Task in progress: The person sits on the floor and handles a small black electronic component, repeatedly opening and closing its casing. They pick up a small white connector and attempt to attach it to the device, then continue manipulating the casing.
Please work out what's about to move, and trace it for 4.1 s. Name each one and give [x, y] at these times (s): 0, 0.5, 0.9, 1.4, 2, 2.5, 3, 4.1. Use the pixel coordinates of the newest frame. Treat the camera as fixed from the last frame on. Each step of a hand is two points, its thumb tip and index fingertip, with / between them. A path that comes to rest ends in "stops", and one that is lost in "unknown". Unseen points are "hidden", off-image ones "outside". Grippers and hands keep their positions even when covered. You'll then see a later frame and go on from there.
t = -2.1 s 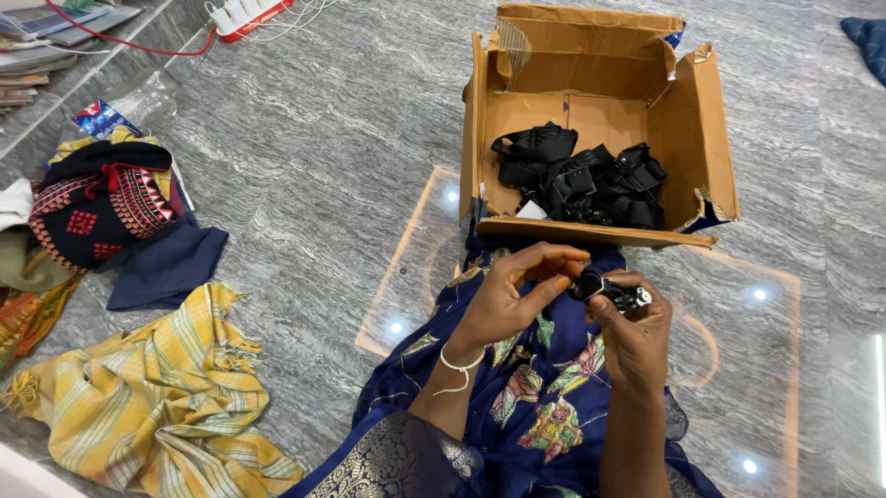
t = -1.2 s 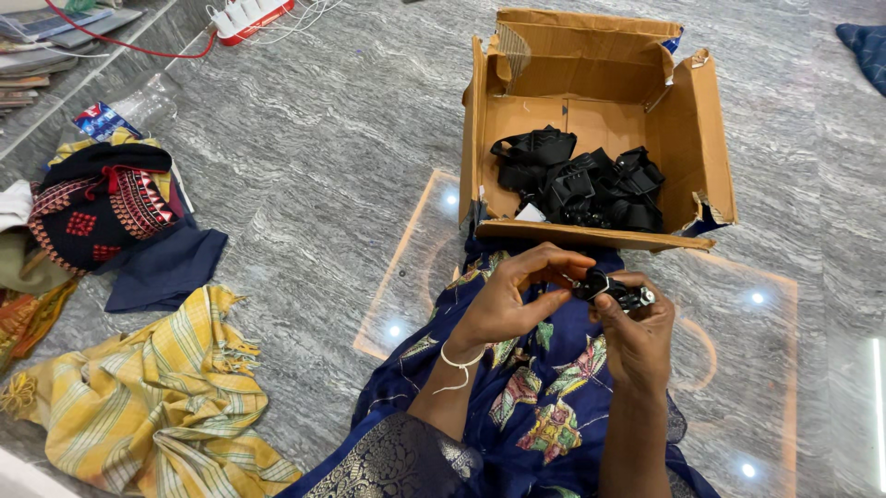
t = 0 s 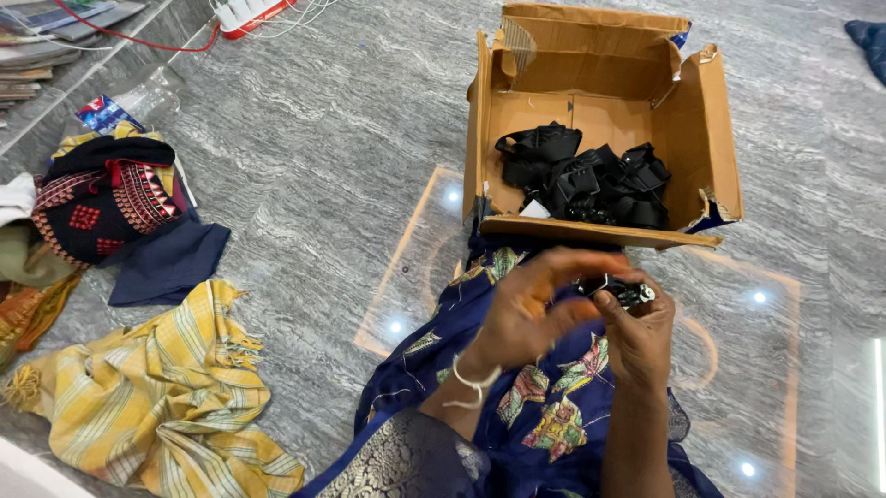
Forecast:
small black component with white band: [619, 289] [621, 293] [631, 294] [636, 293] [647, 291] [637, 291] [636, 294] [626, 296]
left hand: [598, 318]/[609, 266] [658, 469]/[723, 407] [646, 495]/[729, 440] [584, 487]/[675, 433] [577, 295]/[582, 255] [597, 294]/[606, 261] [596, 292]/[603, 252] [585, 297]/[590, 251]
right hand: [605, 297]/[611, 282] [606, 300]/[613, 289] [615, 298]/[622, 286] [618, 296]/[627, 287] [634, 298]/[640, 285] [628, 297]/[632, 284] [625, 299]/[629, 286] [618, 302]/[622, 290]

